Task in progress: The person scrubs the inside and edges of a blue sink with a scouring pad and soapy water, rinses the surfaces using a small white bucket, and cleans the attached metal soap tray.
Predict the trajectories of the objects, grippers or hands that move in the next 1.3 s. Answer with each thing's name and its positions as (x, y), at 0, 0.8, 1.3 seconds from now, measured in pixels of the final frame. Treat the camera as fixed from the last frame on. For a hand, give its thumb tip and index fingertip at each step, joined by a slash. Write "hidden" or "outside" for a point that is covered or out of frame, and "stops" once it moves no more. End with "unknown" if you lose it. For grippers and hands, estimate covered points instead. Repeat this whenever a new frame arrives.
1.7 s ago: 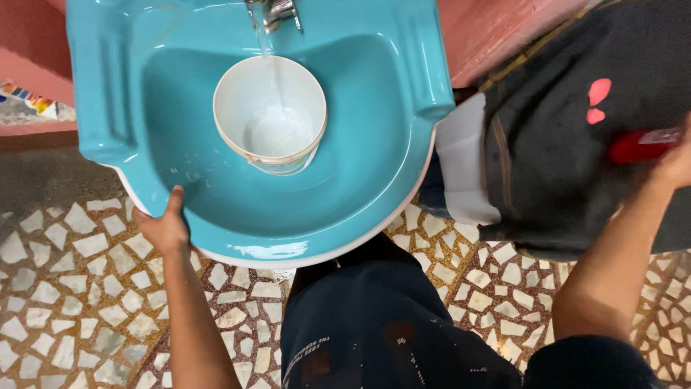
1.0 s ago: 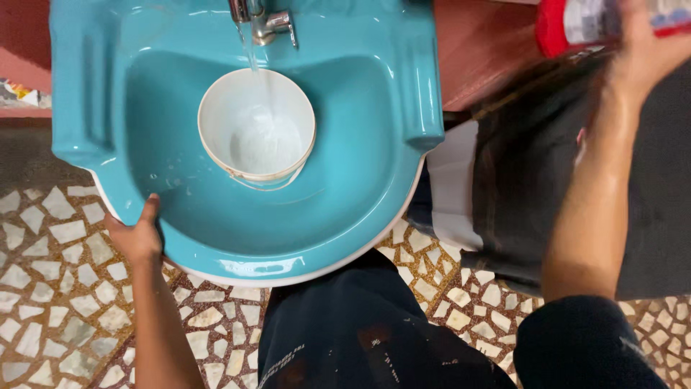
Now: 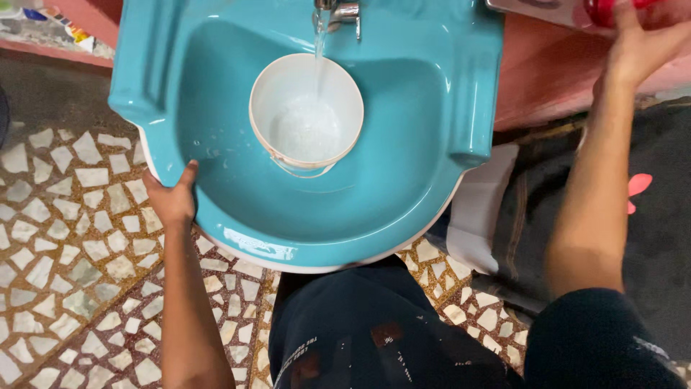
red soap bottle: (615, 10) (570, 19) (570, 19)
right hand: outside (312, 7)/(305, 18) (304, 38)/(303, 34)

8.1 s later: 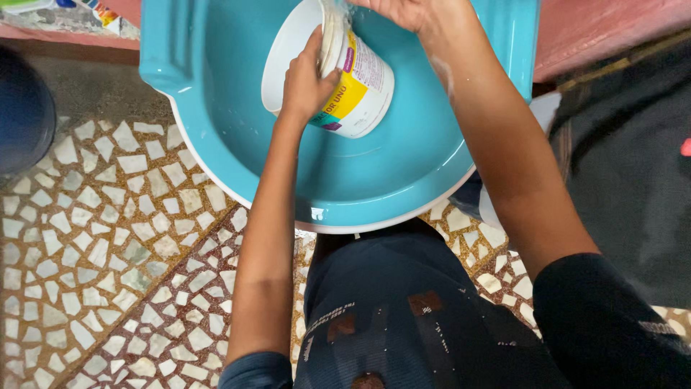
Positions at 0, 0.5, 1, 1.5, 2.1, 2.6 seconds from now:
left hand: (336, 72)/(318, 23) (332, 74)/(316, 24) (339, 84)/(328, 30) (329, 92)/(317, 41) (339, 84)/(329, 32) (335, 86)/(324, 31)

